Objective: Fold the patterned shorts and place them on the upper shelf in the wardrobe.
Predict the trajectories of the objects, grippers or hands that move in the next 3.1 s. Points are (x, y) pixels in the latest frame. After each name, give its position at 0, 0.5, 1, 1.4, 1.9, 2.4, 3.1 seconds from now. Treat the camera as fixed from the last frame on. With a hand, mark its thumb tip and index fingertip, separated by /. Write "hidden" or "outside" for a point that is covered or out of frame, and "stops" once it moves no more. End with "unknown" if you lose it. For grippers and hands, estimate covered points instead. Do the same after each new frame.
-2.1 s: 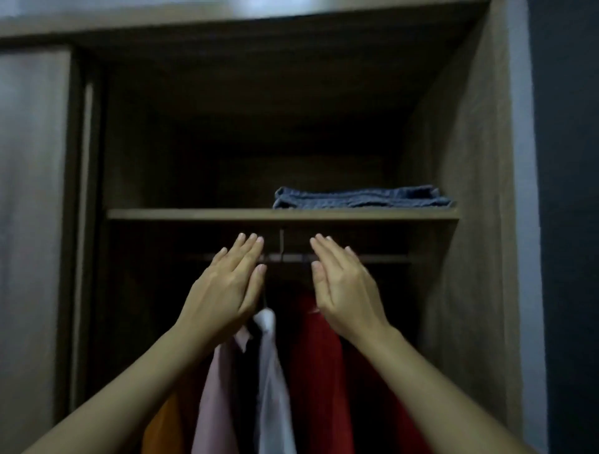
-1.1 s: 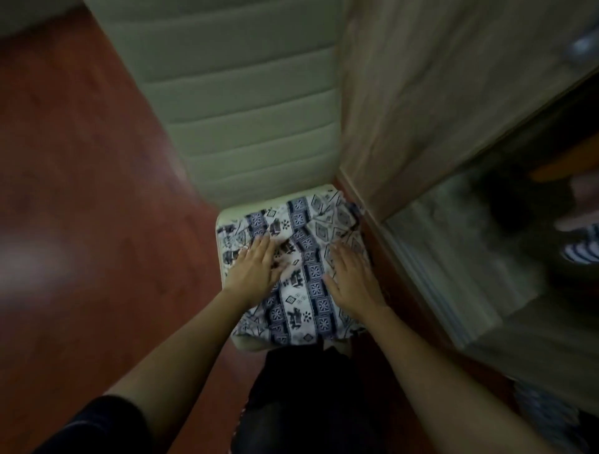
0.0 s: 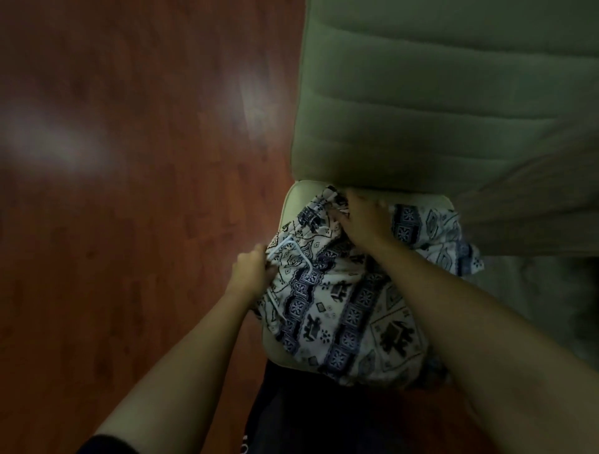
left hand: (280, 262)/(269, 256) (474, 106)/(455, 37) unknown
right hand: (331, 202)/(346, 185) outside unknown

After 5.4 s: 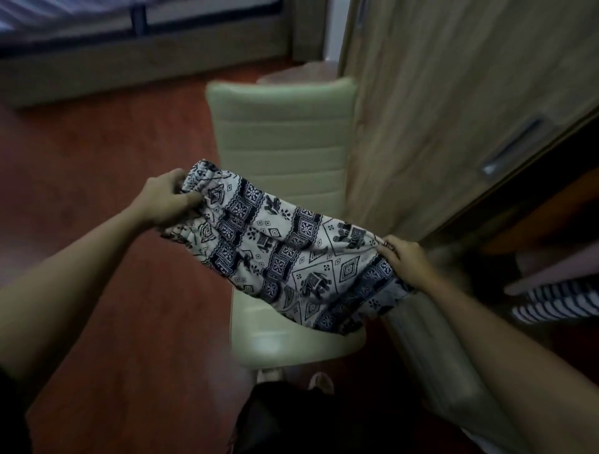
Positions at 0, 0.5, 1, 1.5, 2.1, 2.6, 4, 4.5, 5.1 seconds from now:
patterned elephant-print shorts: (285, 255) (270, 287) (294, 292) (296, 293) (294, 295) (288, 285) (291, 295) (314, 260) hidden
left hand: (208, 202)/(198, 199) (212, 255)/(203, 253) (289, 272)/(273, 260) (298, 276)/(287, 260) (279, 262)/(272, 253) (292, 295)/(298, 285) (269, 295)/(248, 289) (287, 254)/(269, 236) unknown
right hand: (373, 248)/(377, 253) (327, 265)/(331, 257) (326, 282)/(329, 267) (320, 293)/(328, 270) (325, 296)/(337, 290) (337, 283)/(318, 295) (313, 301)/(328, 301) (347, 262)/(360, 259) unknown

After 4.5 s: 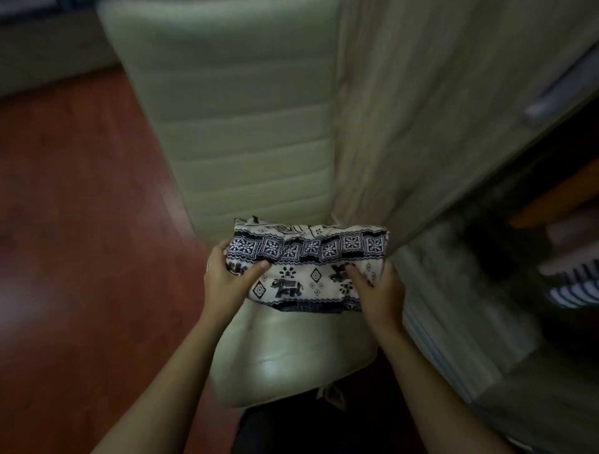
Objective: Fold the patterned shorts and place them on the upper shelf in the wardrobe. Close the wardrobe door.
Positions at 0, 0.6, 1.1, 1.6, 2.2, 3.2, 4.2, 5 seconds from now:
wooden sliding wardrobe door: (440, 103) (440, 103) (440, 103) (440, 103) (440, 103) (440, 103) outside outside

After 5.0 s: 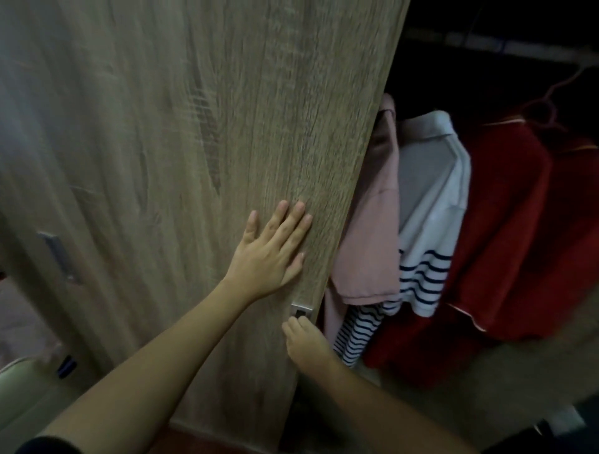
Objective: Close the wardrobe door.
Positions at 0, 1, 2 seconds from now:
wooden sliding wardrobe door: (201, 197) (562, 224) outside
left hand: (302, 250)/(306, 211) (545, 314)/(586, 281) outside
right hand: (300, 365)/(300, 353) (476, 409)/(467, 385) (523, 426)/(514, 403)

